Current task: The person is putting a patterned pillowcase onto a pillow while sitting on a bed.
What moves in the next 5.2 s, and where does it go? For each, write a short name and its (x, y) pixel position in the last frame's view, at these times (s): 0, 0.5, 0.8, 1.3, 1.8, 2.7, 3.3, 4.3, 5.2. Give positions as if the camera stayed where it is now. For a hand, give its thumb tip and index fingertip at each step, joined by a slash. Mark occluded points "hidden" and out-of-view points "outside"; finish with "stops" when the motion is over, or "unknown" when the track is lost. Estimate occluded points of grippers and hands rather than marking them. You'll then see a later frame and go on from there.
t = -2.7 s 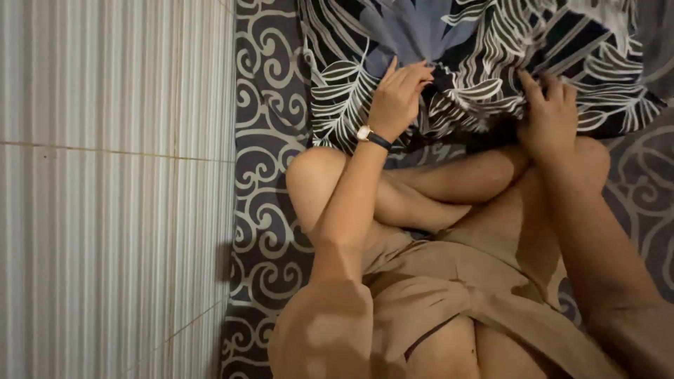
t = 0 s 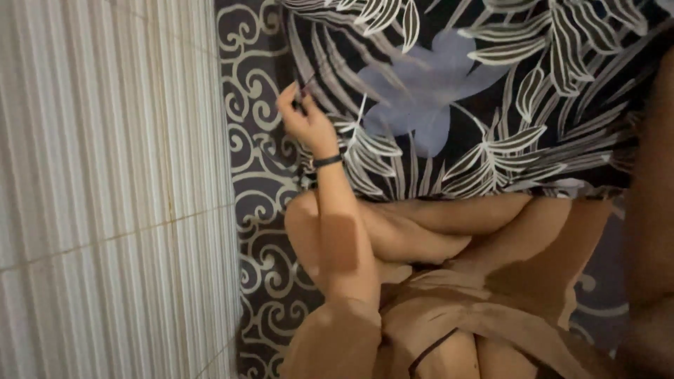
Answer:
pillow in black floral pillowcase: (479, 89) (469, 40) (463, 60) (463, 60) (463, 60) (441, 77) (450, 75) (451, 65) (449, 67)
left hand: (302, 88)/(296, 87) (312, 79)/(289, 52) (394, 77)/(388, 42) (447, 111)/(456, 80) (346, 81)/(340, 47) (245, 110)/(256, 121) (408, 149)/(431, 127) (339, 95)/(319, 67) (339, 95)/(320, 66)

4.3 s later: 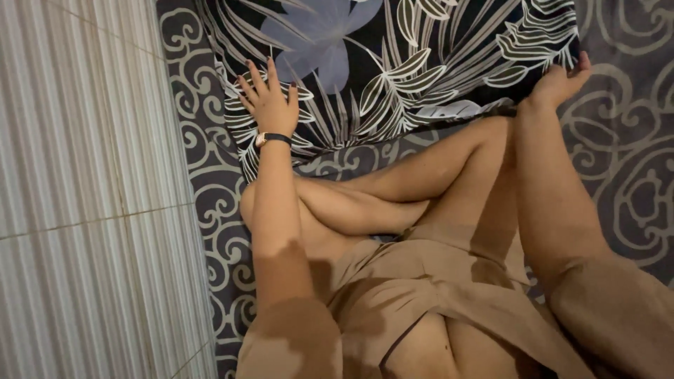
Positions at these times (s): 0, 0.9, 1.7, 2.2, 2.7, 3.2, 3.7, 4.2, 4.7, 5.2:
pillow in black floral pillowcase: (395, 51) (394, 52) (391, 65) (394, 57) (392, 52) (385, 59) (404, 61) (399, 67) (396, 73) (395, 75)
left hand: (292, 84)/(269, 59) (292, 85)/(270, 58) (361, 121)/(377, 98) (361, 115)/(375, 94) (362, 112)/(374, 91) (400, 116)/(414, 94) (523, 213)/(511, 159) (516, 167)/(512, 154) (503, 164)/(499, 148) (492, 151)/(496, 145)
right hand: (556, 70)/(586, 52) (568, 58)/(582, 44) (596, 78)/(610, 75) (591, 54)/(592, 59) (572, 44)/(573, 41) (523, 63)/(520, 58) (545, 197)/(535, 210) (547, 170)/(524, 156) (513, 163)/(524, 155) (523, 157)/(524, 156)

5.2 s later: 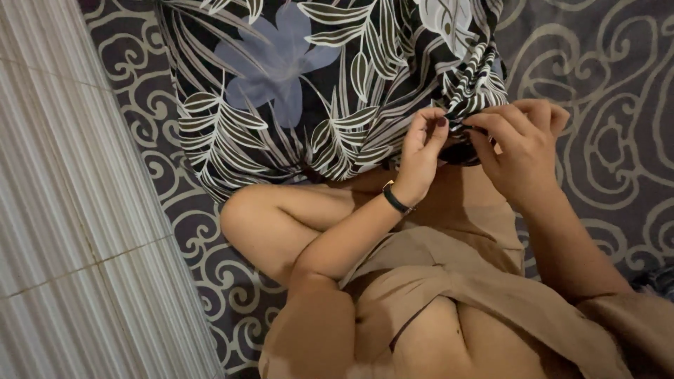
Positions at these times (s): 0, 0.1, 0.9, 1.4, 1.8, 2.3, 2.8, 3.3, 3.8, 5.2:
left hand: (443, 122)/(446, 117) (445, 122)/(446, 117) (447, 126)/(449, 117) (481, 147)/(490, 137) (462, 133)/(471, 124) (463, 136)/(468, 128) (454, 126)/(458, 119) (464, 138)/(478, 128) (444, 123)/(456, 125) (448, 123)/(459, 125)
right hand: (470, 122)/(470, 121) (468, 124)/(471, 121) (477, 138)/(482, 133) (484, 129)/(489, 131) (484, 128)/(486, 131) (487, 129)/(486, 127) (473, 132)/(477, 126) (479, 130)/(472, 123) (488, 125)/(484, 119) (495, 114)/(495, 119)

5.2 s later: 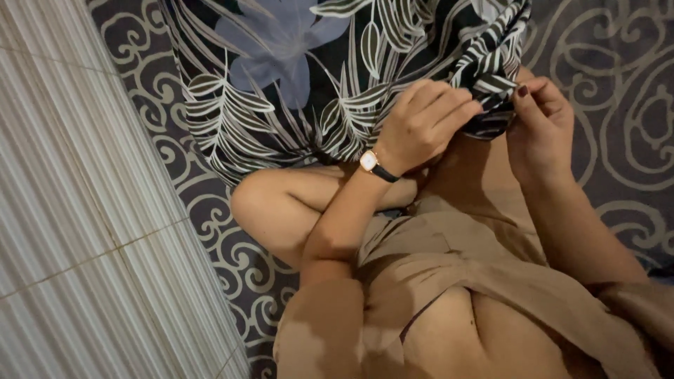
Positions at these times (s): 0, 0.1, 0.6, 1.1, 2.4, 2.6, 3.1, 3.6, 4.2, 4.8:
left hand: (466, 103)/(478, 104) (468, 108)/(483, 99) (479, 103)/(479, 89) (480, 101)/(497, 86) (479, 106)/(485, 100) (474, 102)/(487, 106) (487, 113)/(487, 95) (478, 105)/(483, 100) stops
right hand: (520, 89)/(520, 95) (519, 89)/(518, 97) (508, 98)/(510, 90) (515, 94)/(513, 98) (511, 103)/(505, 108) (515, 103)/(502, 105) (506, 98)/(500, 108) (493, 98)/(500, 109) (497, 99)/(494, 104) (489, 97)/(499, 92)

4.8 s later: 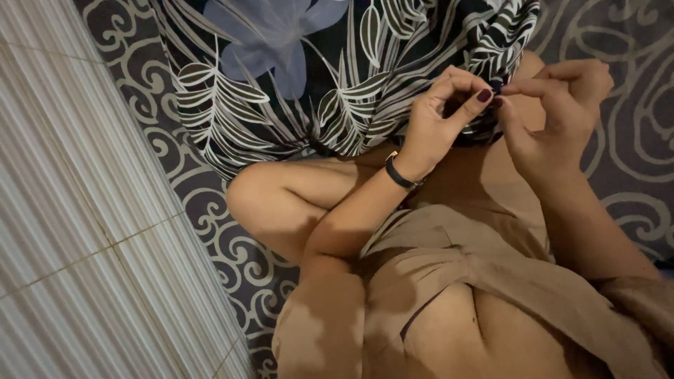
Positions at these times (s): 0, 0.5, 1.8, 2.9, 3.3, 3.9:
pillow in black floral pillowcase: (339, 40) (339, 40) (341, 39) (342, 31) (348, 28) (354, 31)
left hand: (486, 97)/(490, 94) (482, 93)/(484, 91) (489, 99)/(489, 93) (473, 131)/(490, 138) (494, 144)/(511, 146) (257, 89)/(218, 72)
right hand: (499, 92)/(510, 87) (505, 94)/(506, 93) (504, 93)/(508, 94) (513, 102)/(512, 72) (530, 95)/(520, 96) (476, 111)/(490, 55)

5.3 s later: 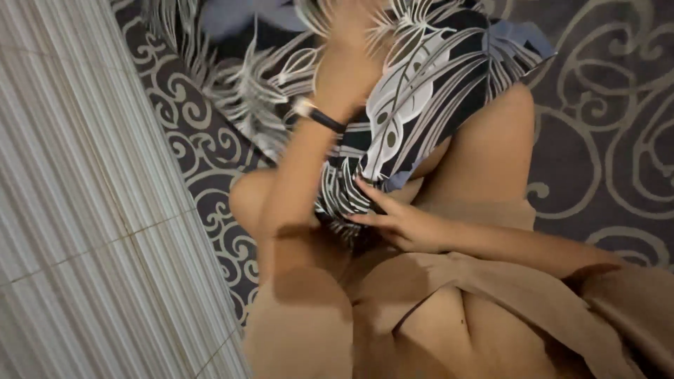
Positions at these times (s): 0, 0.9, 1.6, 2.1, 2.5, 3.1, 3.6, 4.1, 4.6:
pillow in black floral pillowcase: (337, 58) (349, 83) (360, 116) (355, 138) (365, 130) stops
left hand: (428, 71)/(416, 22) (457, 180)/(465, 152) (314, 231)/(305, 201) (459, 196)/(472, 178) (459, 190)/(473, 174) (432, 156)/(445, 144) (493, 188)/(503, 179) (487, 202)/(484, 206) (500, 208)/(504, 211)
right hand: (381, 225)/(351, 221) (622, 93)/(608, 71) unknown

